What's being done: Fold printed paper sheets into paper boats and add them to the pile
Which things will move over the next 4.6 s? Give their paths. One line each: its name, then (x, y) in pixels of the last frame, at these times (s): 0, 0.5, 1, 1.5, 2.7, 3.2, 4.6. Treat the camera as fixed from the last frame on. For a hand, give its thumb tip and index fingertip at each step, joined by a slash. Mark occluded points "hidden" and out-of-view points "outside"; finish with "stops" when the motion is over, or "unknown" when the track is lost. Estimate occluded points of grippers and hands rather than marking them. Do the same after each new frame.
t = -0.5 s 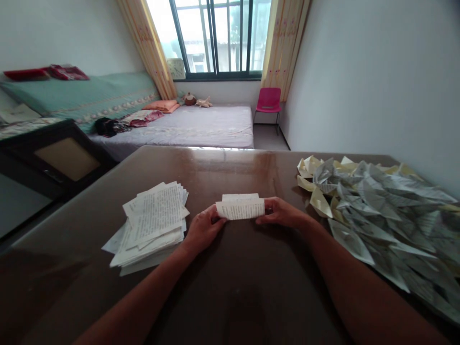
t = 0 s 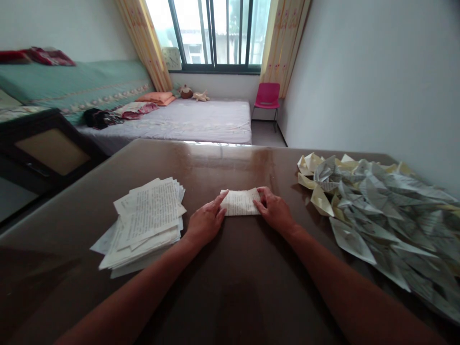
left hand: (224, 210)/(226, 194) (224, 208)/(229, 202) (240, 222)/(246, 209) (244, 229)/(248, 214) (232, 219)/(239, 215) (226, 221)/(238, 223) (245, 237)/(244, 215)
right hand: (255, 201)/(256, 192) (253, 201)/(254, 201) (253, 200)/(254, 200) (248, 208)/(249, 210) (252, 223)/(246, 220) (253, 209)/(250, 212) (250, 203)/(254, 205)

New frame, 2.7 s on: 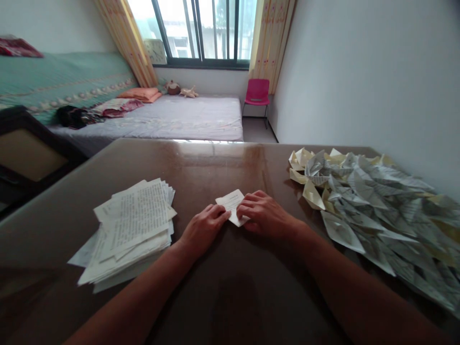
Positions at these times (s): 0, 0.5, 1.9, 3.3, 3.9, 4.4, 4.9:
left hand: (225, 219)/(232, 214) (220, 222)/(232, 223) (239, 236)/(237, 214) (231, 226)/(231, 222) (229, 213)/(229, 200) (231, 219)/(235, 218) (226, 227)/(235, 220)
right hand: (246, 222)/(240, 219) (246, 207)/(244, 210) (243, 201)/(247, 202) (244, 200)/(244, 194) (243, 200)/(244, 195) stops

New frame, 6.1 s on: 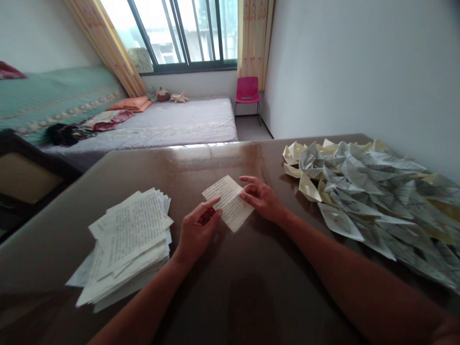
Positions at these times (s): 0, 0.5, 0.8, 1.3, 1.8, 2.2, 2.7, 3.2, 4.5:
left hand: (220, 211)/(220, 199) (227, 222)/(230, 220) (226, 221)/(226, 221) (221, 225)/(229, 220) (219, 225)/(228, 221) (220, 227)/(232, 220) (219, 225)/(227, 222) (219, 225)/(227, 224) (223, 228)/(232, 219)
right hand: (240, 195)/(239, 180) (241, 198)/(240, 189) (238, 228)/(233, 215) (234, 224)/(232, 224) (233, 216)/(235, 219) (235, 216)/(237, 218) (234, 211)/(240, 214) (235, 213)/(241, 215) (236, 209)/(244, 211)

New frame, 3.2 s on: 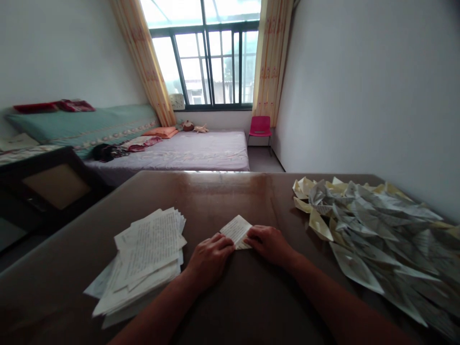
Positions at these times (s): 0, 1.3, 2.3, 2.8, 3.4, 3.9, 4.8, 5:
printed paper sheet (boat piece): (237, 231) (237, 229) (239, 228) (240, 231) (243, 239) stops
left hand: (230, 250)/(237, 250) (234, 253)/(243, 246) (233, 253)/(243, 245) (233, 249)/(239, 242) (241, 256)/(242, 258) (240, 246)/(234, 251) (240, 245)/(235, 246) (240, 244)/(237, 242)
right hand: (246, 239)/(252, 243) (247, 236)/(254, 238) (253, 244)/(252, 244) (257, 230)/(252, 230) (252, 251)/(248, 247) (254, 249)/(248, 247) (251, 252)/(248, 247) (251, 254)/(246, 251)

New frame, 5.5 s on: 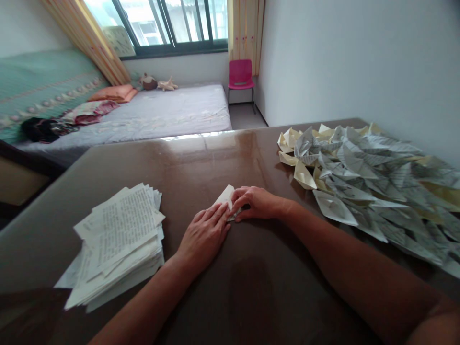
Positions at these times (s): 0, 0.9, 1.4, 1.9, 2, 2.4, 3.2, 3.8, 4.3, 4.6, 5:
printed paper sheet (boat piece): (227, 201) (229, 208) (227, 206) (231, 214) (228, 216) (227, 213) (221, 218) stops
left hand: (228, 225)/(233, 210) (219, 220)/(229, 213) (224, 226)/(231, 216) (219, 223)/(227, 215) (217, 221)/(224, 213) (225, 230)/(226, 215) (215, 237)/(221, 221) (214, 235)/(218, 223) (214, 234)/(219, 225) (212, 230)/(218, 226) (221, 234)/(217, 227)
right hand: (236, 221)/(231, 217) (233, 202)/(229, 197) (231, 212)/(234, 210) (232, 199)/(227, 198) (234, 200)/(232, 200) (236, 213)/(236, 208) (238, 225)/(225, 220) (246, 220)/(239, 223) (243, 225)/(235, 221) (235, 221)/(229, 220) (232, 220)/(232, 217)

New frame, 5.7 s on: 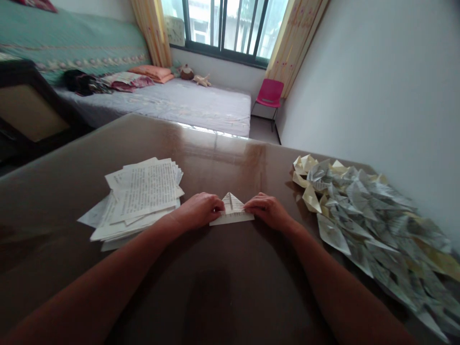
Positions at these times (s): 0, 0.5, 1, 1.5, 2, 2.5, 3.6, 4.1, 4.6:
printed paper sheet (boat piece): (231, 209) (231, 209) (233, 209) (230, 206) (233, 209) (230, 209) (238, 195) (237, 202) (238, 201)
left hand: (220, 213)/(222, 216) (222, 206)/(217, 208) (222, 208)/(224, 206) (228, 221)/(235, 213) (215, 221)/(217, 221) (213, 218)/(211, 222) (230, 196)/(230, 194) (228, 211)/(230, 210) (225, 200)/(225, 204)
right hand: (247, 209)/(244, 211) (246, 204)/(247, 206) (245, 204)/(247, 206) (244, 215)/(238, 210) (258, 217)/(252, 210) (240, 212)/(244, 207) (244, 203)/(244, 199) (248, 213)/(242, 211) (254, 204)/(253, 206)

